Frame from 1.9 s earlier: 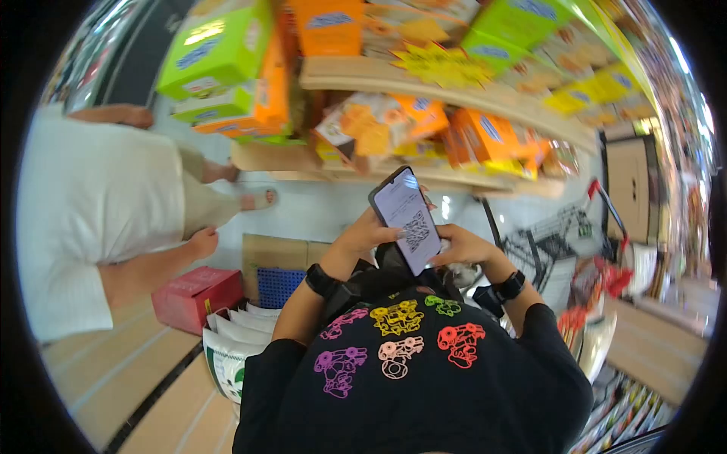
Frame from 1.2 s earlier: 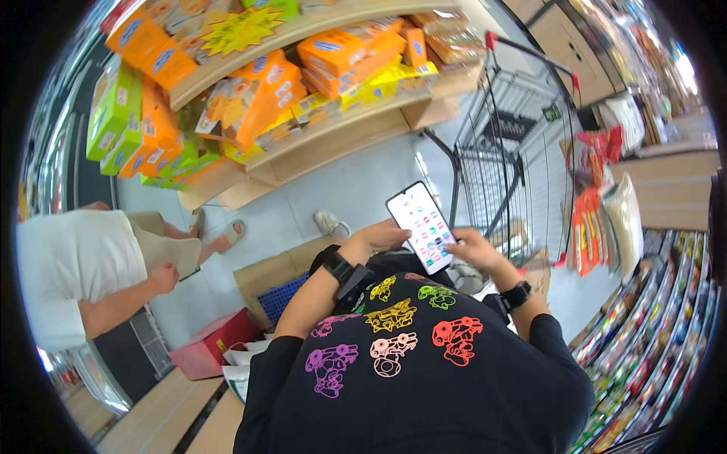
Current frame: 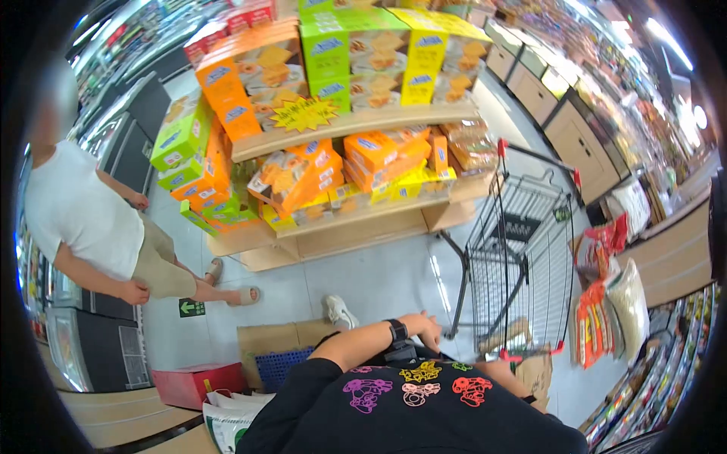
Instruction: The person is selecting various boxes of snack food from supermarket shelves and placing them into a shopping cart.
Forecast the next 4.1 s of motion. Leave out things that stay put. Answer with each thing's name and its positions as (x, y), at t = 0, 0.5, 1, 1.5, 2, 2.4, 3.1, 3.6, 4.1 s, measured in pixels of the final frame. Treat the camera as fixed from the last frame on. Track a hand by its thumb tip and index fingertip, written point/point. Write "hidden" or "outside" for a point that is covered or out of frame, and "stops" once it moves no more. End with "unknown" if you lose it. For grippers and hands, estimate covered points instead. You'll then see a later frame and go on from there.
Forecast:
crumpled white cloth: hidden hidden hidden (321, 190) (320, 183) (329, 197) (344, 185) (363, 168) (369, 170)
orange biscuit box: (290, 176) (290, 176) (290, 176) (293, 173) (291, 171) (292, 178) (311, 224) (335, 182) (339, 196)
left hand: (435, 354)/(432, 347) (401, 313)/(404, 310) (322, 247)/(328, 250) (267, 196)/(274, 201) (271, 188)/(276, 190) (272, 198)/(272, 203) (278, 257)/(267, 249) (314, 228)/(284, 210) (350, 215)/(322, 189)
right hand: (477, 377)/(468, 366) (411, 303)/(408, 297) (382, 284)/(383, 282) (312, 163)/(309, 177) (300, 165)/(302, 174) (308, 178)/(305, 191) (393, 160)/(400, 159) (373, 182)/(369, 153) (378, 182)/(365, 147)

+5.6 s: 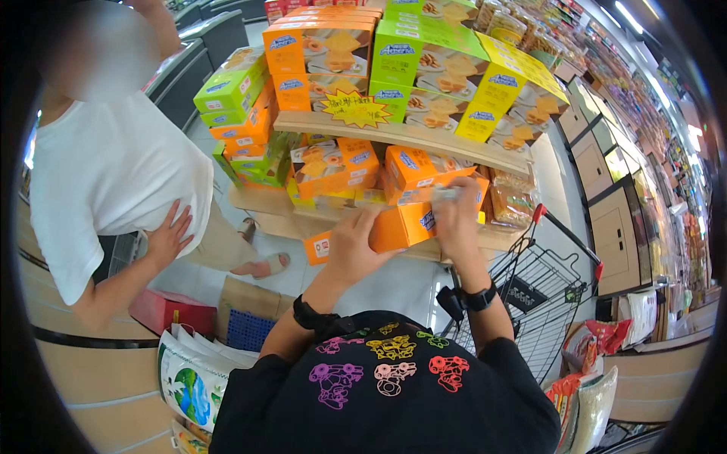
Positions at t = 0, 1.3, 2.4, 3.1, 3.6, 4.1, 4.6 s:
crumpled white cloth: (451, 202) (391, 215) (416, 235) (384, 205) hidden hidden hidden
orange biscuit box: (381, 230) (383, 266) (384, 261) (383, 230) (360, 238) (368, 255) (358, 255)
left hand: (399, 248)/(384, 209) (366, 216)/(364, 218) (368, 238)/(381, 213) (367, 209)/(345, 184) (331, 210)/(359, 211) (333, 222)/(361, 225) (316, 223)/(341, 219)
right hand: (449, 200)/(455, 182) (396, 229)/(398, 200) (410, 235)/(416, 220) (401, 233)/(386, 211) (399, 311)/(399, 301) (395, 316)/(395, 305) (381, 315)/(381, 301)

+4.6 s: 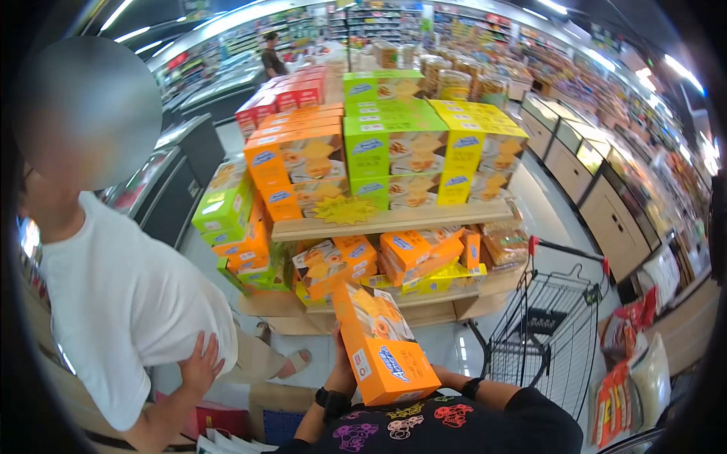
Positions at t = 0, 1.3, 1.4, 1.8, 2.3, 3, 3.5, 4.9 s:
crumpled white cloth: hidden hidden hidden hidden hidden (540, 336) (421, 317) (476, 255)
orange biscuit box: (382, 343) (576, 348) (581, 348) (552, 348) (533, 353) (530, 343) stops
left hand: (338, 324)/(358, 315) (567, 363)/(573, 331) (568, 365)/(573, 338) (540, 348)/(538, 342) (522, 360)/(520, 355) (502, 331)/(501, 326) (401, 323)/(402, 321) (403, 251)/(395, 253)
right hand: (415, 385)/(412, 374) (576, 357)/(571, 356) (582, 354)/(577, 353) (545, 349)/(540, 352) (528, 350)/(520, 353) (546, 331)/(545, 330) (426, 295)/(425, 306) (473, 234)/(468, 238)

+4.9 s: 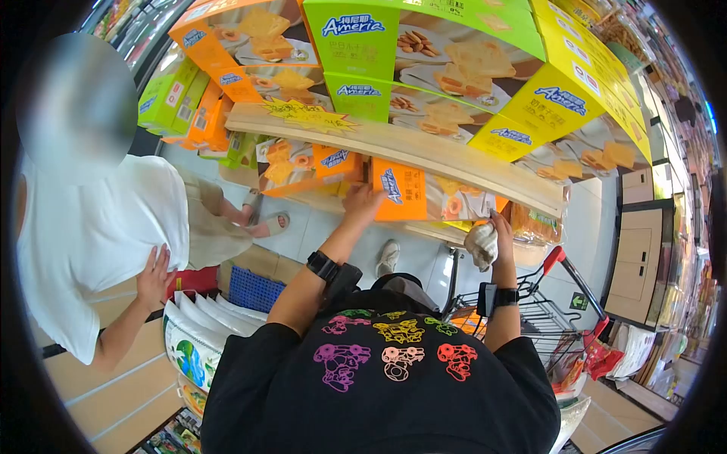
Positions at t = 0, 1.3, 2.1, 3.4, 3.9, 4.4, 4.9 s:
crumpled white cloth: (482, 244) (414, 403) (473, 390) (469, 381) (391, 341) (464, 266) (478, 232)
orange biscuit box: (432, 195) (434, 361) (482, 381) (481, 340) stops
left hand: (387, 194)/(379, 186) (392, 368)/(391, 352) (481, 376)/(484, 360) (477, 389)/(486, 357) (366, 308)/(382, 317) (360, 218)/(362, 217) (381, 194)/(367, 191)
right hand: (495, 213)/(486, 213) (443, 401)/(435, 389) (488, 390)/(485, 385) (490, 373)/(483, 374) (401, 324)/(395, 318) (480, 251)/(482, 236) (485, 200)/(472, 208)

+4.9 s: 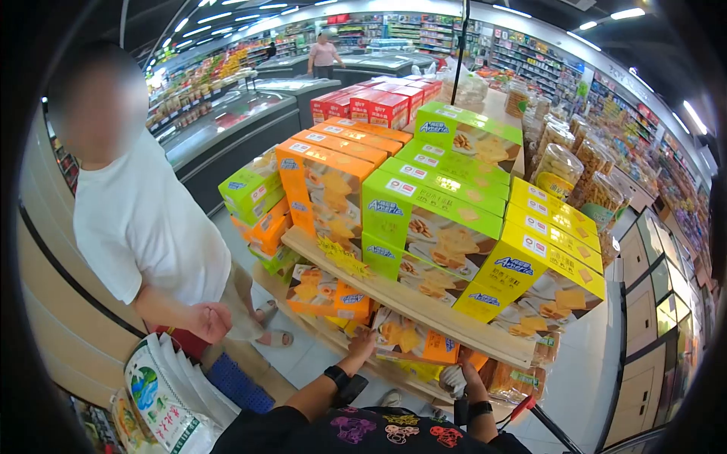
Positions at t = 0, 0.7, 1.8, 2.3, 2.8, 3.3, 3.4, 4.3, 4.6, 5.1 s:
crumpled white cloth: (453, 380) (431, 405) outside outside outside outside outside outside (356, 424) (443, 373)
orange biscuit box: (417, 339) (409, 353) outside outside outside outside outside outside stops
left hand: (379, 335)/(369, 331) (359, 346)/(360, 348) outside outside outside outside outside (339, 453)/(359, 444) (347, 398)/(353, 404) (371, 330)/(370, 337)
right hand: (464, 354)/(452, 360) (447, 382)/(443, 381) outside outside outside outside outside (359, 444)/(351, 442) (376, 407)/(374, 402) (450, 352)/(458, 352)

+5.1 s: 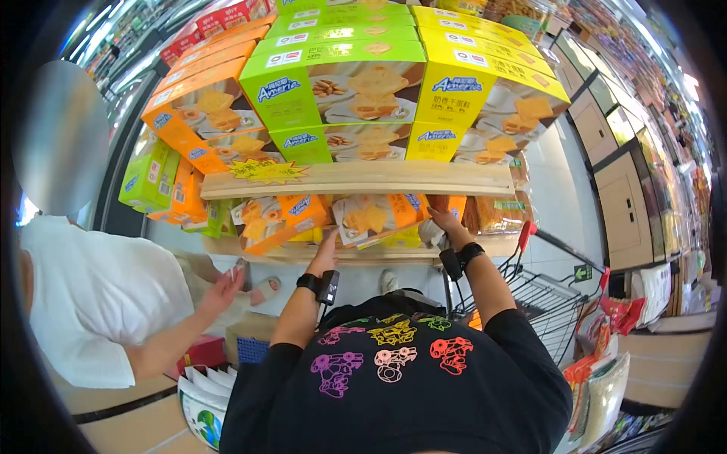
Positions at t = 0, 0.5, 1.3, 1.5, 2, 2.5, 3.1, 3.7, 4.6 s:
crumpled white cloth: (431, 233) (425, 236) (430, 349) (471, 368) (479, 415) (528, 393) (509, 430) (495, 449) (486, 399)
orange biscuit box: (381, 216) (382, 216) (390, 303) (412, 329) (444, 384) (482, 377) (502, 392) (507, 402) (476, 387)
left hand: (337, 228)/(341, 234) (351, 221)/(353, 219) (332, 339)/(322, 304) (347, 365)/(334, 328) (413, 393)/(428, 386) (430, 388)/(449, 368) (460, 398)/(492, 371) (489, 389)/(491, 383) (480, 379)/(479, 382)
right hand: (427, 208)/(434, 205) (416, 210)/(418, 205) (461, 327)/(450, 314) (505, 361)/(494, 346) (483, 410)/(485, 414) (549, 394)/(544, 393) (542, 418)/(539, 415) (514, 445)/(511, 435) (498, 396)/(490, 398)

